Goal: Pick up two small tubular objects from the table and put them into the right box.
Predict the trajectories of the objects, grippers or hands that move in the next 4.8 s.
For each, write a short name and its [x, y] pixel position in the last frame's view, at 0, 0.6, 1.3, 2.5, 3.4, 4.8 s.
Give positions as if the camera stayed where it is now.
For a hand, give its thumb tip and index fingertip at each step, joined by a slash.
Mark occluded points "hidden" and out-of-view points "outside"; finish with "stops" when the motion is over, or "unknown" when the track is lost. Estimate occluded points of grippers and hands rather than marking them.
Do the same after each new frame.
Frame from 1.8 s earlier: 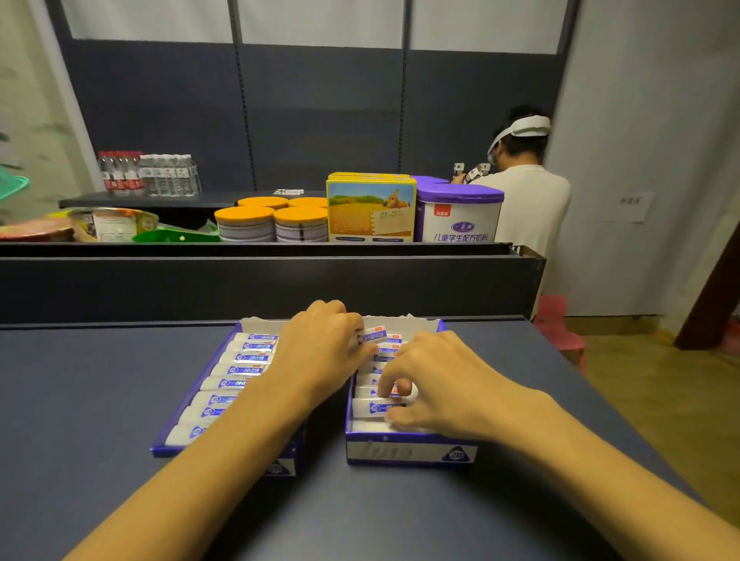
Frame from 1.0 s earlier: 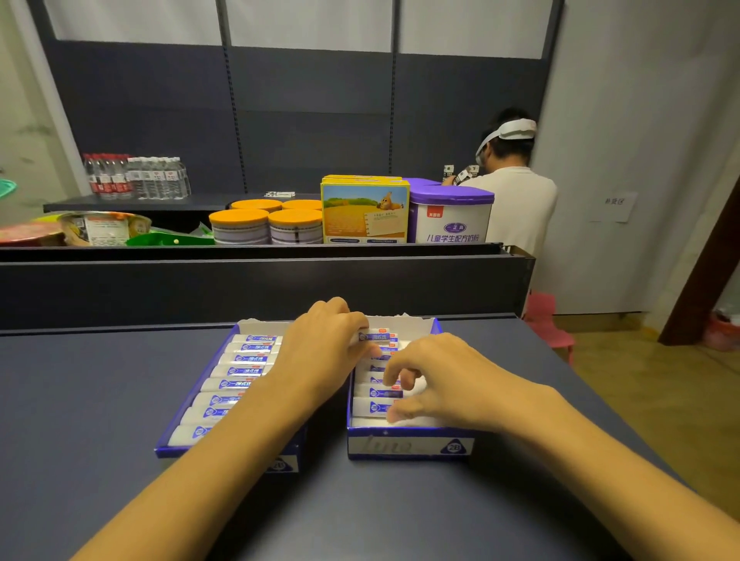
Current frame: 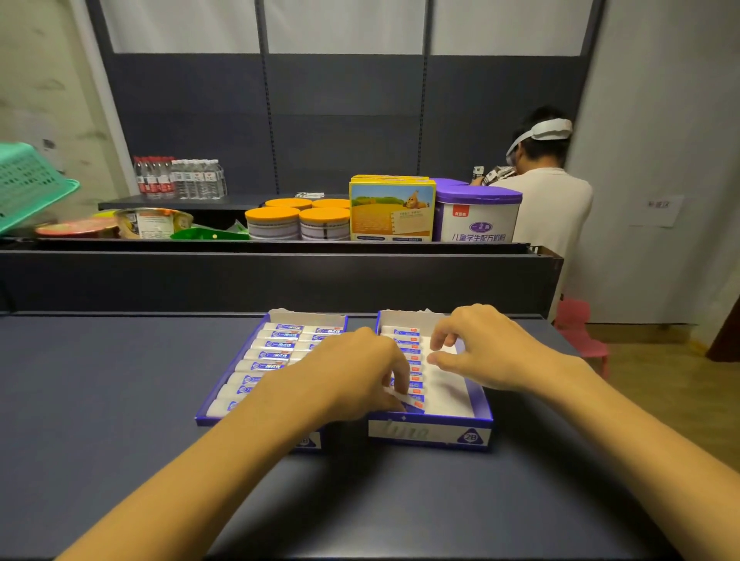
left hand: [410, 402]/[412, 384] [407, 402]/[409, 390] [419, 377]/[413, 362] outside outside outside
right hand: [421, 355]/[427, 347] [420, 357]/[425, 351] [419, 338]/[421, 332] outside outside outside

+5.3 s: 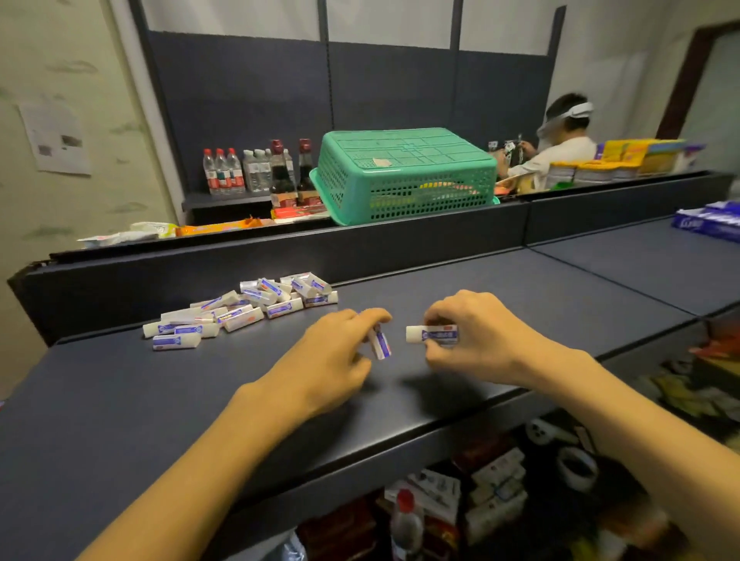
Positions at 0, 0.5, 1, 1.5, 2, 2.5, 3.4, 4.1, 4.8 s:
small white tube with blue label: [431, 334] [700, 315] outside outside outside outside outside outside outside
small white tube with blue label: [379, 342] [626, 310] [727, 272] outside outside outside outside stops
left hand: [365, 352]/[392, 314] [644, 321]/[622, 299] outside/[714, 268] outside outside outside outside stops
right hand: [424, 344]/[422, 334] [686, 329]/[672, 314] outside outside outside outside outside outside outside

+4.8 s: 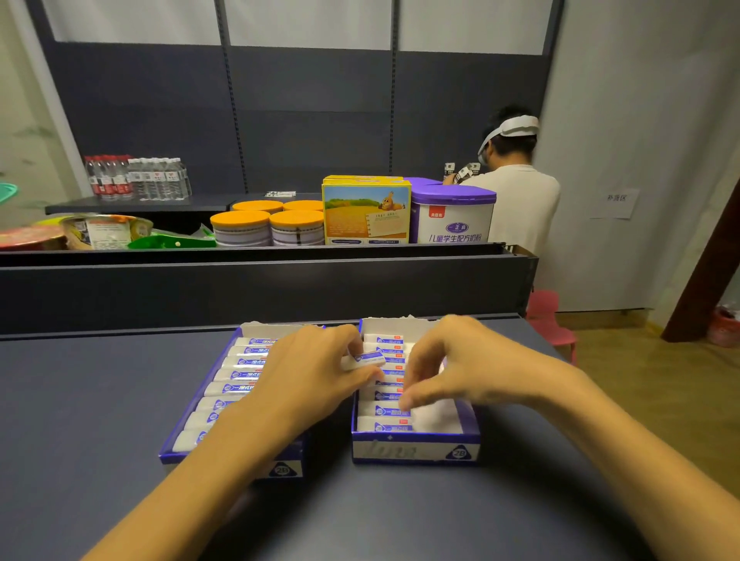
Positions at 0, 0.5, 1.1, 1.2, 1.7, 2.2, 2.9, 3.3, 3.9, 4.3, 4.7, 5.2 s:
small white tube with blue label: [363, 361] [400, 327] [421, 328] [422, 328] [424, 335] [423, 341] [424, 343] [419, 344] stops
left hand: [386, 359]/[366, 341] [412, 337]/[406, 311] [434, 333]/[429, 315] [437, 334]/[431, 316] [426, 341]/[430, 325] [425, 341]/[423, 325] [428, 343]/[426, 327] [421, 343]/[423, 326] [396, 338]/[405, 327] [392, 339]/[401, 330] stops
right hand: [393, 401]/[399, 395] [435, 310]/[440, 315] [440, 318]/[438, 317] [440, 319]/[438, 317] [434, 335]/[434, 322] [428, 337]/[425, 321] [427, 339]/[425, 324] [427, 339]/[426, 323] [429, 339]/[425, 326] [427, 341]/[426, 333] [426, 341]/[426, 330] [427, 340]/[426, 337]

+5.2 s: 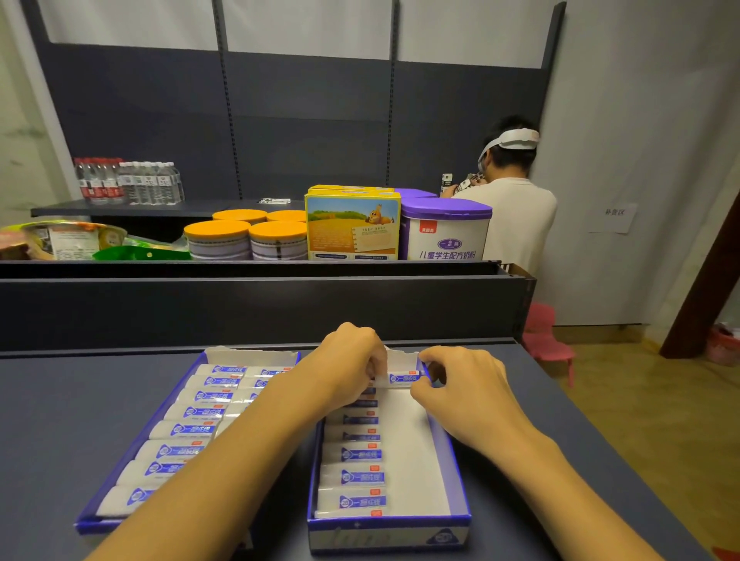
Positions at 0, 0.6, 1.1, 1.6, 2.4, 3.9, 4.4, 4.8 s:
left hand: [369, 370]/[385, 363] [378, 366]/[389, 356] [377, 366]/[385, 354] [345, 333]/[356, 330] outside outside outside outside
right hand: [412, 373]/[412, 368] [413, 370]/[412, 365] [416, 366]/[413, 358] [397, 339]/[396, 324] outside outside outside outside

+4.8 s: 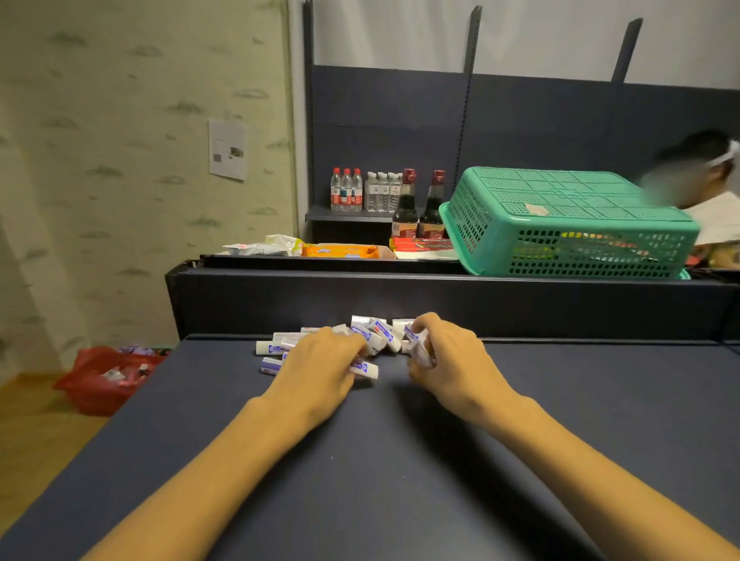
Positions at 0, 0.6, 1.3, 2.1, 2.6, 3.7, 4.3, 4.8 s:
small white tube with blue label: [421, 348] [676, 424] outside outside outside outside outside outside
small white tube with blue label: [360, 369] [624, 424] outside outside outside outside outside outside
left hand: [354, 361]/[366, 350] [574, 404]/[598, 390] outside outside outside outside outside outside
right hand: [409, 359]/[410, 332] [669, 435]/[664, 410] outside outside outside outside outside outside

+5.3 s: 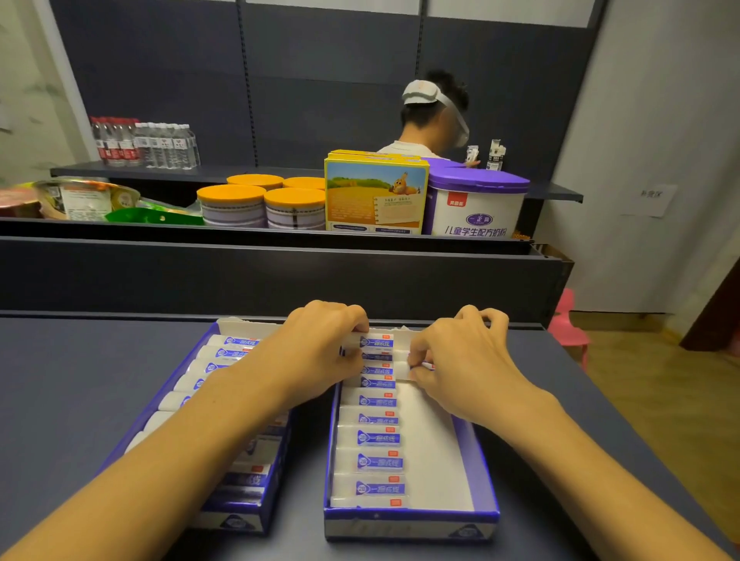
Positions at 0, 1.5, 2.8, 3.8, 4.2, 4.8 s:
small white tube with blue label: [413, 370] [411, 369] [431, 375] stops
small white tube with blue label: [370, 341] [369, 343] [422, 362] [421, 366] [425, 385] [421, 388]
left hand: [370, 350]/[375, 324] [372, 353]/[373, 325] [434, 365]/[433, 334] [419, 368]/[427, 351] [435, 382]/[429, 357] [418, 373]/[413, 359]
right hand: [402, 354]/[405, 351] [384, 350]/[386, 350] [445, 314]/[443, 315] [444, 319]/[439, 320] stops

